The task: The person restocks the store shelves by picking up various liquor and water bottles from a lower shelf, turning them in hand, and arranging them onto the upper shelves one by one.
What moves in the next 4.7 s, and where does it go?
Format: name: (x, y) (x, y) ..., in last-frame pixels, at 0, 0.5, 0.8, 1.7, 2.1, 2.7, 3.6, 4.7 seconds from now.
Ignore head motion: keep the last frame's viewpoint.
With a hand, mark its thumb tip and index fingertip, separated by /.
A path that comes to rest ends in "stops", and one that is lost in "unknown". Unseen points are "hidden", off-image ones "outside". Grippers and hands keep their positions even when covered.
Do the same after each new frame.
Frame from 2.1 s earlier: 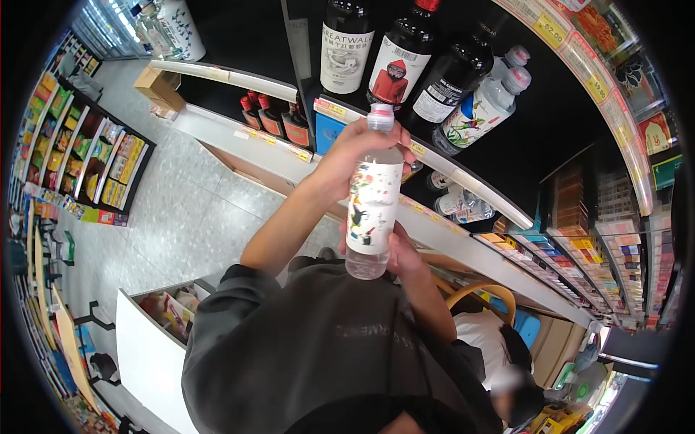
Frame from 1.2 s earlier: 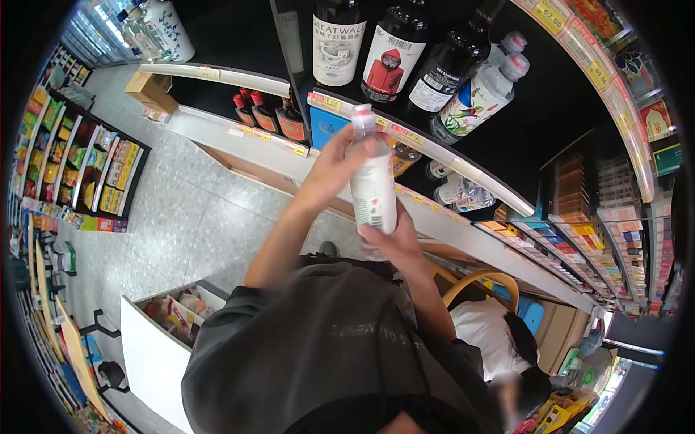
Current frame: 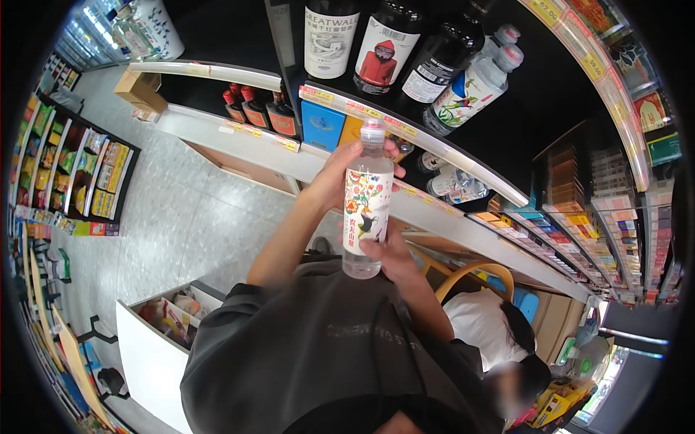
clear water bottle with pink cap and floral animal label: (367, 203) (408, 213) (490, 203) (515, 86) (513, 87) (509, 92) stops
clear water bottle with pink cap and floral animal label: (430, 162) (430, 162) (430, 162) (430, 162) (430, 162) (430, 162) (439, 175) (411, 229)
left hand: (360, 148)/(386, 149) (419, 235)/(428, 202) (430, 248)/(435, 208) (370, 241)/(371, 241) (373, 239)/(373, 238) (418, 204)/(422, 193) (440, 185)/(444, 166) (400, 159)/(437, 158)
right hand: (359, 243)/(352, 212) (371, 246)/(399, 195) (450, 203)/(488, 178) (493, 85)/(514, 82) (486, 89)/(510, 83) (482, 197)/(505, 188) (415, 269)/(415, 262) (433, 286)/(363, 264)

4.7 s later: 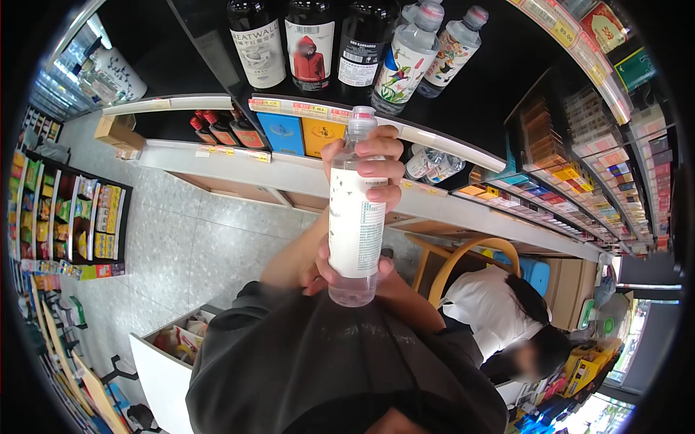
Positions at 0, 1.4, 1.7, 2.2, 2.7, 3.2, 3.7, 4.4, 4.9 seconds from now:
clear water bottle with pink cap and floral animal label: (357, 212) (339, 202) (342, 209) (351, 193) (365, 186) (417, 205) (484, 96) (449, 78) (446, 78)
left hand: (328, 144)/(364, 134) (340, 139)/(345, 135) (331, 138)/(340, 137) (360, 136)/(370, 138) (384, 143)/(382, 139) (446, 252)/(458, 234) (395, 251)/(403, 219) (377, 257)/(385, 232) (392, 213)/(401, 191)
right hand: (394, 267)/(317, 255) (361, 233)/(331, 211) (376, 239)/(312, 224) (339, 232)/(343, 200) (344, 225)/(370, 187) (396, 201)/(425, 159) (457, 108)/(487, 91) (427, 93)/(454, 81) (426, 125)/(467, 108)

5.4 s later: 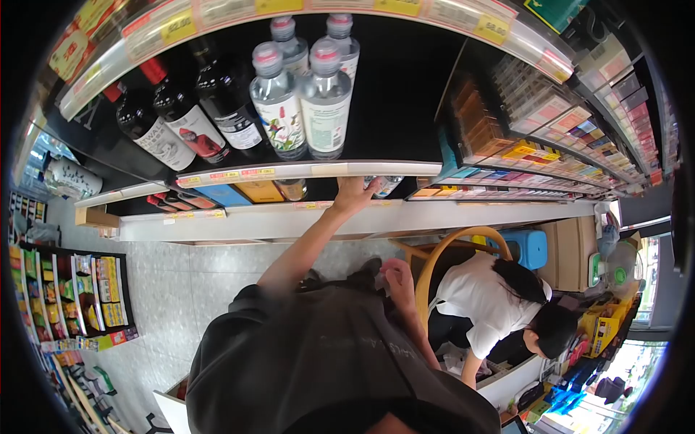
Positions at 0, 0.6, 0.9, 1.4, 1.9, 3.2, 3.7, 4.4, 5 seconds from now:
clear water bottle with pink cap and red tree label: (367, 184) (373, 205) (389, 220) (388, 245) (387, 234) (376, 239) (386, 230) (443, 150) (386, 76)
left hand: (380, 182)/(372, 166) (383, 206)/(378, 197) (401, 179)/(395, 176) (367, 173)/(372, 176) (381, 178)/(389, 176) (353, 177)/(377, 184) (377, 203)/(390, 197) (326, 210)/(331, 209) (294, 249)/(300, 249)
right hand: (386, 272)/(387, 261) (394, 242)/(402, 219) (390, 274)/(363, 239) (413, 260)/(337, 262) (386, 264)/(360, 245) (389, 273)/(351, 265) (375, 278)/(385, 226) (404, 180)/(426, 139) (365, 98)/(384, 70)

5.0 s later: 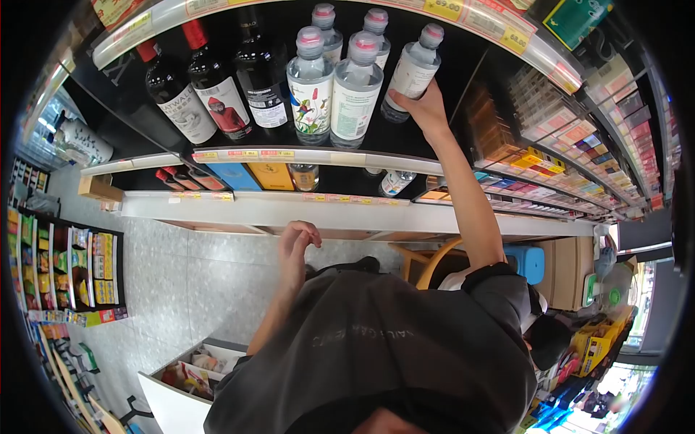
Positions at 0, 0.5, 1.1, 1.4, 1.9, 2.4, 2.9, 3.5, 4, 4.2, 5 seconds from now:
clear water bottle with pink cap and red tree label: (412, 76) (395, 68) (393, 70) stops
clear water bottle with pink cap and red tree label: (372, 170) (372, 170) (372, 170) (372, 170) (373, 172) (374, 173) (384, 223) (385, 239) (385, 226) (382, 213) (365, 227)
right hand: (390, 94)/(409, 71) (376, 93)/(382, 66) (389, 111)/(401, 82) (387, 107)/(396, 81) (419, 196)/(423, 179) (409, 262)/(410, 253) (399, 244)/(410, 214) (406, 270)/(356, 253) (401, 252)/(364, 231) (373, 250)/(373, 216) (379, 242)/(352, 231)

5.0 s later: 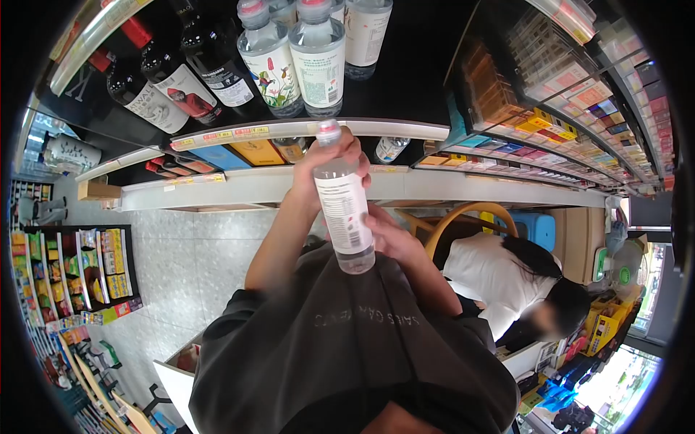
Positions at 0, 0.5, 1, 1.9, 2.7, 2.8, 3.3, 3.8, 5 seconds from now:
clear water bottle with pink cap and red tree label: (343, 204) (338, 200) (343, 192) (423, 91) (371, 58) stops
clear water bottle with pink cap and winter scene label: (391, 149) (391, 149) (391, 149) (391, 149) (391, 149) (391, 149) (391, 149) (394, 144) (389, 192)
left hand: (341, 142)/(345, 150) (322, 127)/(351, 141) (347, 143)/(349, 145) (362, 254)/(373, 234) (359, 253)/(370, 238) (365, 252)/(376, 238) (362, 200)/(363, 181) (412, 143)/(406, 130) (410, 116)/(403, 130)
right hand: (360, 220)/(334, 207) (359, 209)/(325, 210) (337, 218)/(348, 188) (384, 115)/(422, 70) (350, 88)/(386, 57) (350, 91)/(385, 58) (375, 211)/(378, 191) (369, 248)/(371, 228) (420, 236)/(371, 225)

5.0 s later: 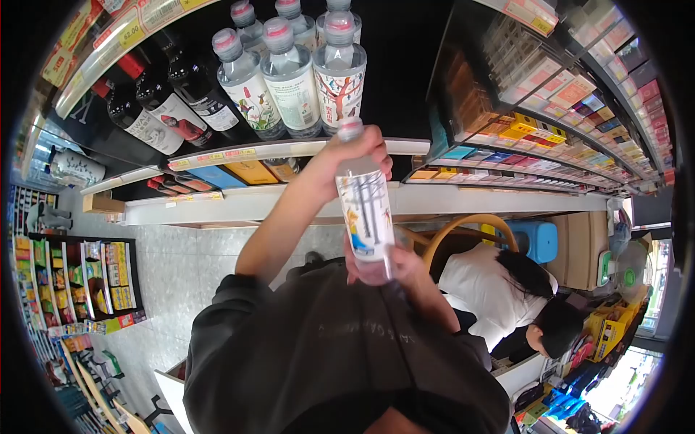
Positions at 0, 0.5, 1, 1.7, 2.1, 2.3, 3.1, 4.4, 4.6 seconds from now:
clear water bottle with pink cap and winter scene label: (365, 208) (356, 219) (361, 196) (341, 227) (339, 222) (344, 216) (343, 224) (403, 50) (393, 43)
left hand: (376, 133)/(372, 148) (353, 149)/(356, 160) (380, 167)/(373, 151) (320, 144)/(339, 154) (318, 158)/(348, 165) (338, 156)/(360, 159) (347, 190)/(345, 185) (307, 245)/(313, 239) (308, 247)/(313, 240)
right hand: (395, 250)/(347, 241) (377, 260)/(333, 236) (348, 244)/(373, 207) (387, 246)/(332, 230) (366, 260)/(330, 232) (360, 253)/(340, 226) (346, 269)/(343, 222) (382, 63)/(405, 39) (369, 56)/(396, 33)

